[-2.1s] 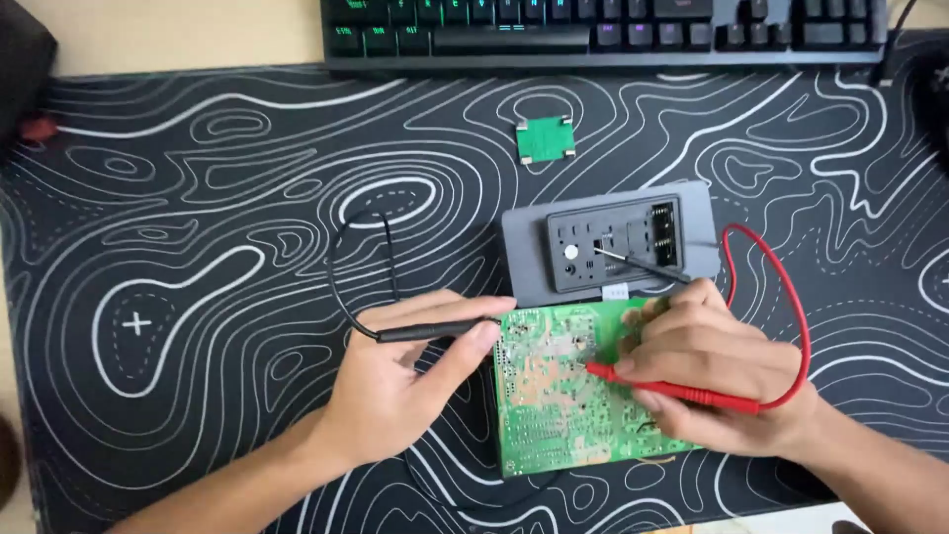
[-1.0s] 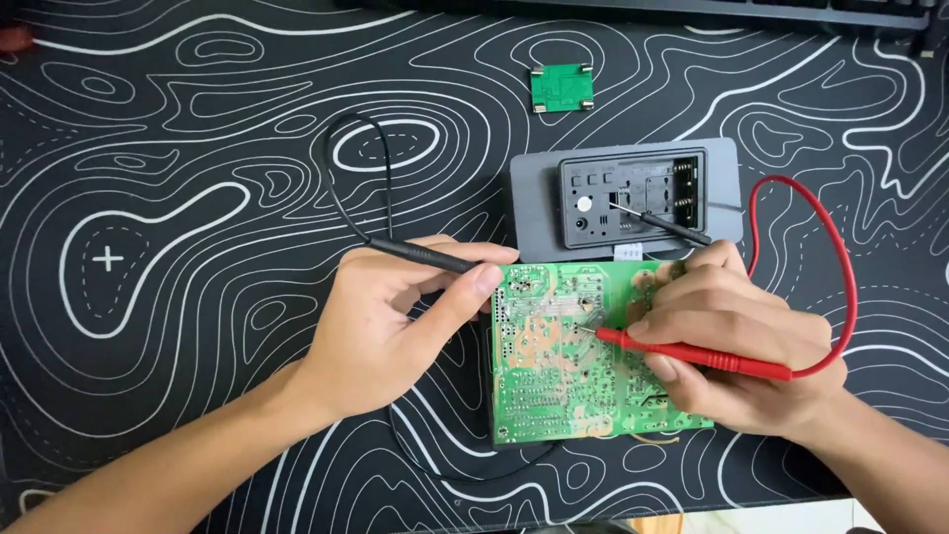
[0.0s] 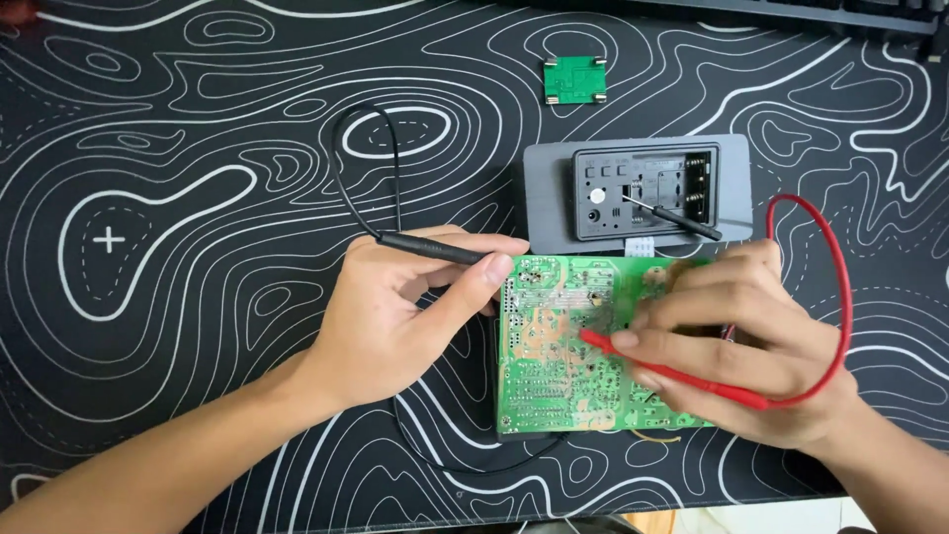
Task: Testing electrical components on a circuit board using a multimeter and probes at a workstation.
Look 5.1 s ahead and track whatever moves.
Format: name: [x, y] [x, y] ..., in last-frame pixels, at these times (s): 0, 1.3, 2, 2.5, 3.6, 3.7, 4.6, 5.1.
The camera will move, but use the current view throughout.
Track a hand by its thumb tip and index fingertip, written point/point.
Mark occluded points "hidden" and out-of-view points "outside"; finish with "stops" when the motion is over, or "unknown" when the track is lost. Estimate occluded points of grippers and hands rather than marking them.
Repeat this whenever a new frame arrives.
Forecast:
red multimeter probe: [676, 374] [608, 298] [614, 283] [592, 292] [623, 314] [625, 310] [617, 312] [605, 325]
black multimeter probe: [434, 249] [437, 251] [439, 249] [440, 272] stops
left hand: [500, 272]/[524, 251] [493, 271]/[521, 263] [491, 266]/[513, 279] [496, 276]/[518, 256] [494, 273]/[517, 264] [495, 274]/[517, 261] [494, 272]/[502, 306] [495, 272]/[512, 282]
right hand: [635, 369]/[622, 342] [559, 295]/[564, 272] [559, 290]/[563, 258] [537, 297]/[547, 266] [558, 312]/[562, 278] [562, 312]/[566, 274] [547, 319]/[551, 285] [538, 325]/[540, 292]

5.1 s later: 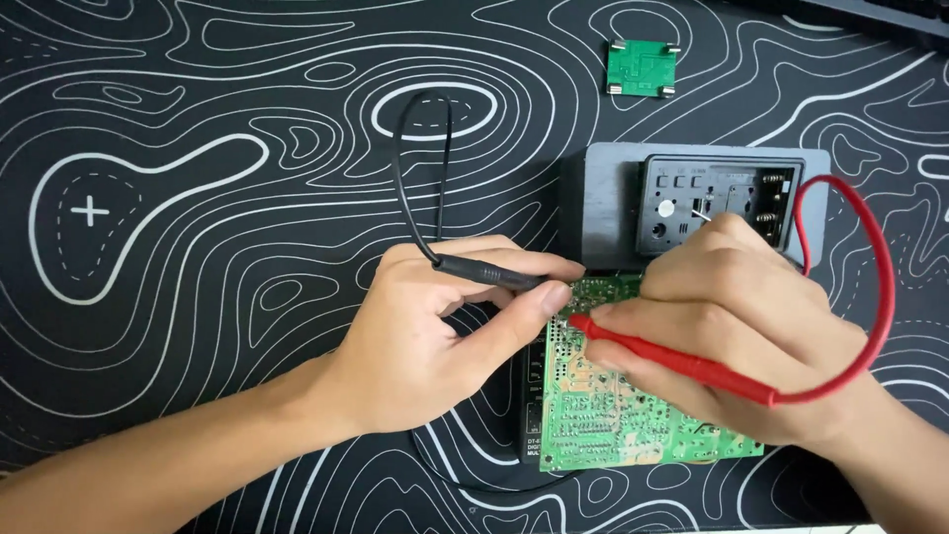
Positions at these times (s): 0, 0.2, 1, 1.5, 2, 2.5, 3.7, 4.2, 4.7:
red multimeter probe: [673, 359] [685, 360] [674, 362] [674, 368] [670, 370] [670, 378] [793, 370] [798, 380] [763, 404]
black multimeter probe: [491, 274] [492, 267] [494, 261] [494, 262] [496, 259] [497, 257] [489, 258] [476, 260] [474, 263]
left hand: [557, 290]/[568, 299] [556, 294]/[576, 278] [556, 291]/[529, 342] [554, 294]/[520, 352] [557, 292]/[531, 336] [556, 294]/[539, 332] [552, 297]/[575, 282] [555, 289]/[578, 265] [555, 290]/[578, 266]
right hand: [591, 348]/[600, 314] [599, 349]/[607, 316] [588, 348]/[600, 316] [591, 352]/[598, 323] [587, 352]/[594, 325] [580, 361]/[594, 329] [716, 361]/[715, 329] [730, 365]/[727, 334] [702, 368]/[717, 354]

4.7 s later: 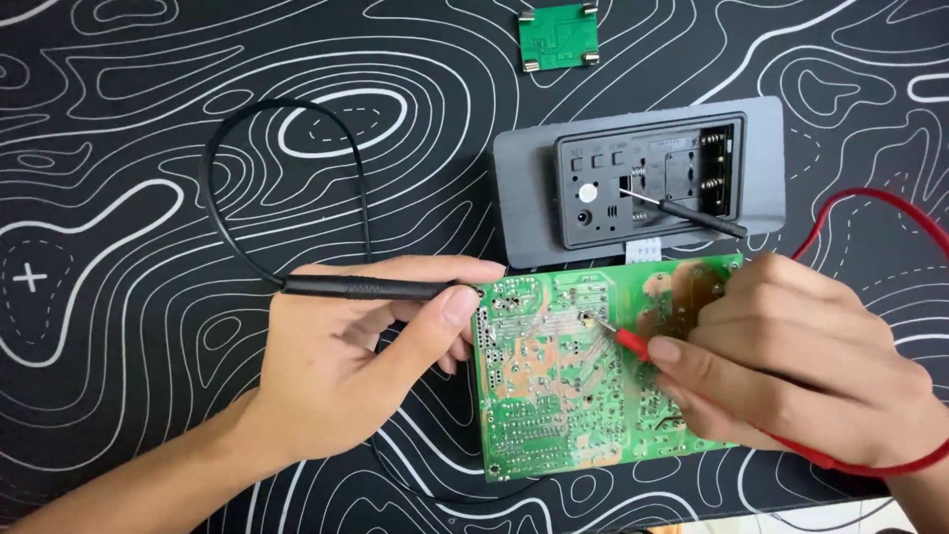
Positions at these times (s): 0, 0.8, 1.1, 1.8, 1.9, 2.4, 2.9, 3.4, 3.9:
red multimeter probe: [712, 398] [798, 378] [803, 381] [807, 367] [809, 364] [820, 343] [826, 344] [819, 336] [812, 330]
left hand: [460, 304]/[491, 273] [461, 299]/[494, 272] [460, 301]/[490, 271] [462, 304]/[492, 270] [462, 301]/[492, 272] [466, 305]/[495, 271] [487, 313]/[501, 278] stops
right hand: [649, 361]/[656, 347] [719, 339]/[712, 328] [723, 341]/[713, 336] [735, 341]/[716, 330] [734, 337]/[714, 327] [742, 319]/[728, 299] [742, 320]/[721, 302] [740, 310]/[724, 307] [738, 310]/[716, 303]

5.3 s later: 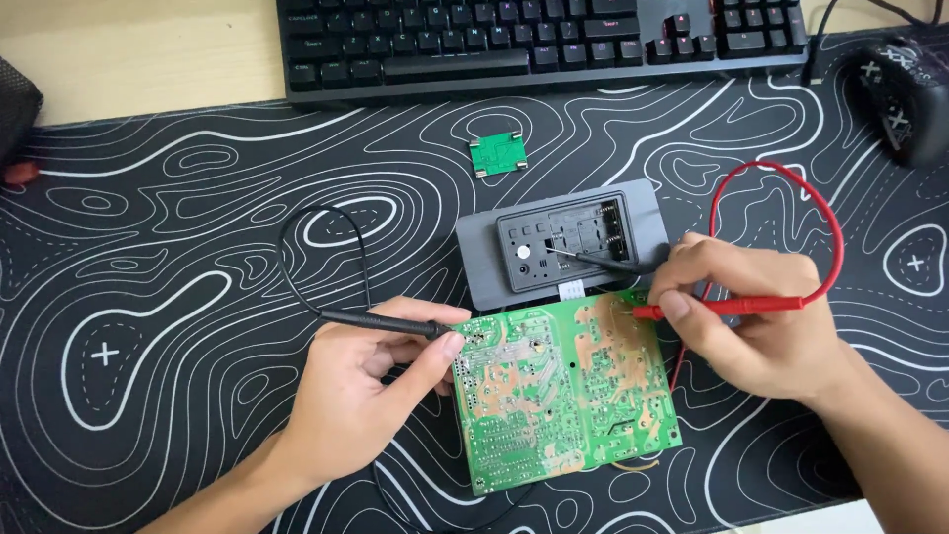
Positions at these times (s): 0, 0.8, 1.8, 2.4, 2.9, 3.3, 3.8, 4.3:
red multimeter probe: [719, 307] [734, 288] [712, 289] [718, 302] [710, 308] [693, 349] [664, 376] [618, 486]
black multimeter probe: [384, 323] [423, 298] [445, 269] [445, 269] [445, 269] [445, 269] [398, 273] [458, 266]
left hand: [452, 347]/[468, 343] [426, 365]/[447, 338] [417, 81]/[382, 14] [409, 89]/[373, 20] [360, 96]/[362, 126] [464, 287]/[404, 334] [446, 310]/[374, 365] [605, 517]/[562, 446]
right hand: [667, 294]/[661, 305] [687, 273]/[680, 293] [670, 276]/[670, 295] [664, 295]/[669, 301] [659, 304]/[665, 312] [634, 352]/[634, 347] [611, 385]/[598, 371] [575, 437]/[574, 423]

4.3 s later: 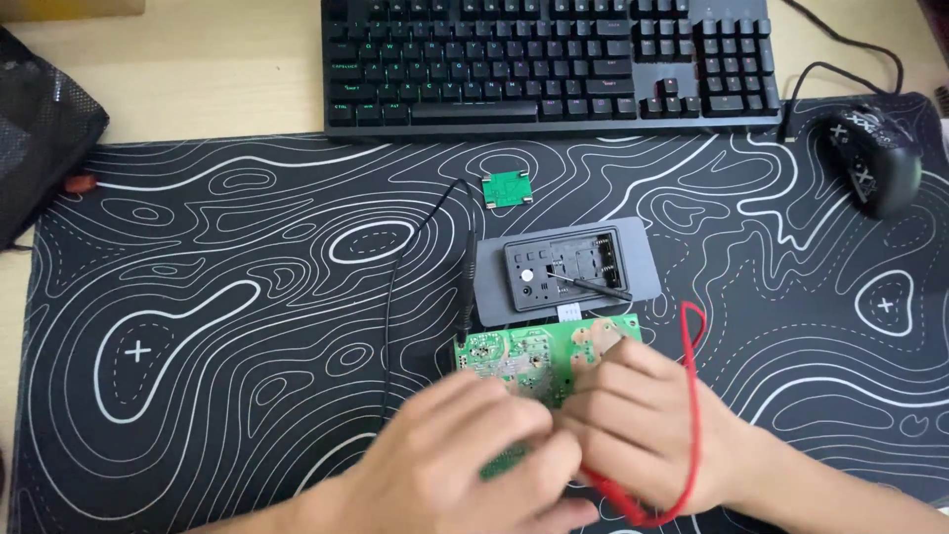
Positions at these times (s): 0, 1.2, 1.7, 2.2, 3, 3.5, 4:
red multimeter probe: [608, 490] [607, 440] [638, 415] [611, 452] [532, 463] [520, 465] [518, 473]
left hand: [595, 506]/[558, 447] [565, 433]/[545, 432] [559, 427]/[544, 415] [565, 431]/[539, 415] [556, 448]/[547, 426] [550, 441]/[542, 438] [560, 454]/[540, 442]
right hand: [570, 443]/[569, 434] [578, 444]/[543, 405] [605, 411]/[599, 413] [577, 453]/[553, 431] [605, 451]/[579, 420] [614, 403]/[596, 388] [861, 174]/[901, 115]

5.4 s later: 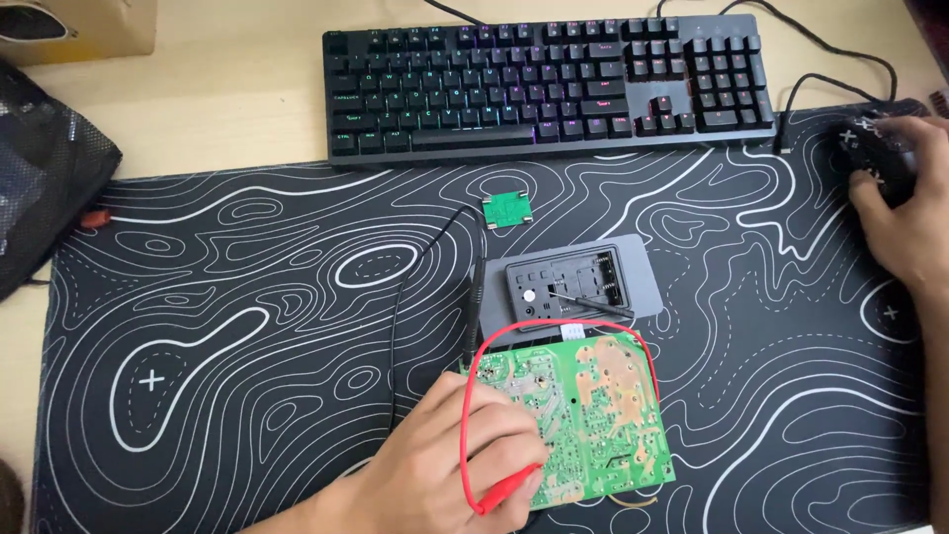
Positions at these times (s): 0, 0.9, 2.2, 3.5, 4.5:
black computer mouse: [881, 162] [861, 163] hidden hidden [852, 146]
left hand: [533, 463]/[536, 461] [523, 462]/[532, 467] [509, 448]/[518, 458] [519, 449]/[526, 454] [525, 460]/[527, 456]
right hand: [863, 177]/[884, 128] [824, 169]/[857, 117] [459, 142]/[453, 59] [498, 125]/[504, 108] [502, 155]/[506, 75]

